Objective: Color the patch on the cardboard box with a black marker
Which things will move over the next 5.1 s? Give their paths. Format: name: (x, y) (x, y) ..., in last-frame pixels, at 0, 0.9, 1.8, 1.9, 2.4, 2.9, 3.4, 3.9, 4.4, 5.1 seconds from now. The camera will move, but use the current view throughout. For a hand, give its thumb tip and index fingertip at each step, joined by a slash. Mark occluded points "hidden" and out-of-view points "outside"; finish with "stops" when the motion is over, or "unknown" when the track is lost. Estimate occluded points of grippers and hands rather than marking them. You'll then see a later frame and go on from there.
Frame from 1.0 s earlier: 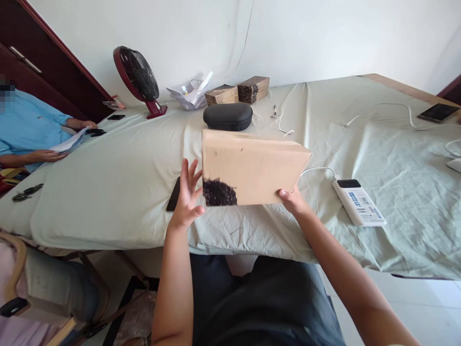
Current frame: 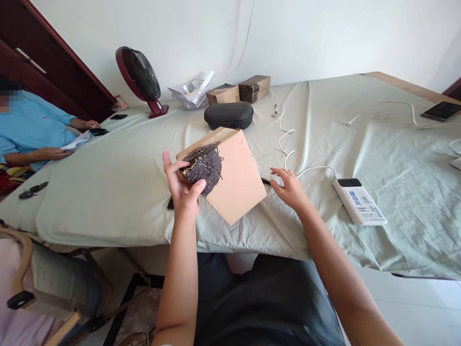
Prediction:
cardboard box with black scribbled corner: (223, 173) (228, 179) (232, 181) (235, 181) (242, 176) (242, 175) (233, 173) (221, 179) (223, 185) (222, 185)
black marker: (272, 184) (271, 179) (290, 193) (287, 194) (279, 201) (329, 174) (258, 198) (246, 227) (261, 189) (274, 170)
small black marker cap: (264, 181) (265, 175) (273, 183) (273, 185) (273, 197) stops
left hand: (207, 185)/(188, 167) (223, 198)/(192, 164) (232, 209)/(200, 173) (233, 209)/(201, 174) (240, 211)/(210, 180) (242, 213)/(211, 183) (241, 215)/(202, 187) (235, 212)/(201, 184) (236, 218)/(202, 191) (233, 219)/(195, 194)
right hand: (270, 180)/(266, 171) (267, 179)/(264, 181) (268, 188)/(277, 176) (275, 194)/(276, 175) (280, 201)/(280, 195) (284, 173)/(284, 174) (224, 195)/(220, 198) (219, 202)/(213, 208) (225, 182)/(224, 186) (244, 172)/(247, 177)

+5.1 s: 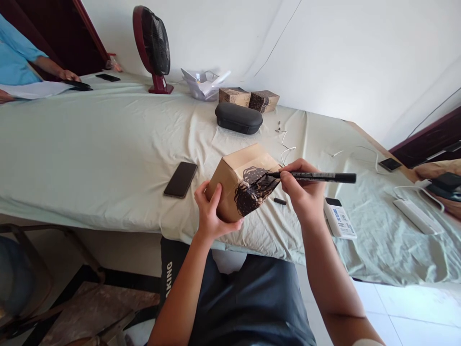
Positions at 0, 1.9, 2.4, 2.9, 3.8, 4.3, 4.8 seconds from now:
cardboard box with black scribbled corner: (242, 181) hidden (229, 177) (228, 178) stops
black marker: (311, 177) (261, 230) (292, 228) (300, 213) (283, 193) stops
small black marker cap: (279, 201) (279, 201) (279, 201) (279, 201) (271, 184) (268, 193) (265, 190)
right hand: (279, 173)/(281, 177) (234, 221)/(231, 219) (297, 224)/(286, 212) (300, 214)/(293, 208) (268, 184)/(267, 188) (259, 191)/(264, 200) (257, 190)/(259, 193)

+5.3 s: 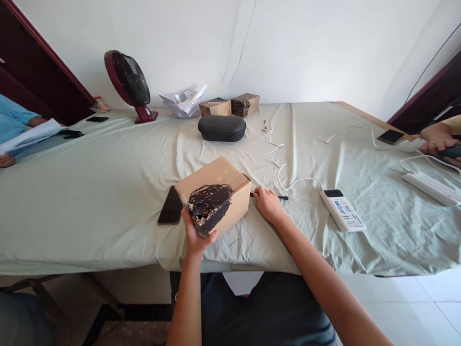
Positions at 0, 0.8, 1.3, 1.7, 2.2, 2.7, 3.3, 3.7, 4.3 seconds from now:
cardboard box with black scribbled corner: (214, 197) (213, 197) (212, 198) (212, 197) (211, 196) (220, 200) (229, 189) (230, 187) (231, 183)
black marker: (272, 197) (277, 199) (277, 204) (278, 203) (279, 197) (285, 196) stops
small black marker cap: (254, 194) (259, 201) (258, 204) (258, 204) (263, 202) (269, 198) stops
black smartphone: (171, 206) (171, 206) (171, 206) (171, 206) (171, 206) (171, 206) (177, 202) (165, 208) (211, 211)
left hand: (217, 229)/(194, 206) (216, 227)/(193, 206) (215, 227)/(194, 206) (214, 225)/(192, 204) (212, 225)/(187, 203) (209, 225)/(202, 205) (190, 203)/(168, 195) (182, 202)/(154, 204) (227, 213)/(202, 210)
right hand: (255, 194)/(253, 195) (254, 200)/(256, 206) (253, 203)/(252, 201) (253, 203)/(251, 201) (251, 199)/(251, 201) (245, 226)/(240, 189) (242, 219)/(248, 179) stops

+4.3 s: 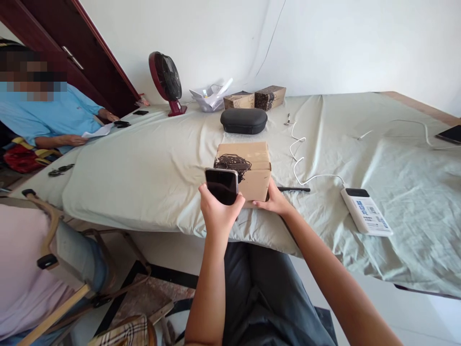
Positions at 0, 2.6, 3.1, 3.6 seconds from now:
cardboard box with black scribbled corner: (245, 170) (239, 163) (248, 166) (262, 171)
black smartphone: (222, 187) (203, 177) stops
left hand: (236, 193)/(215, 187) (231, 184)/(224, 177) unknown
right hand: (252, 204)/(261, 169) (273, 189)/(297, 147) unknown

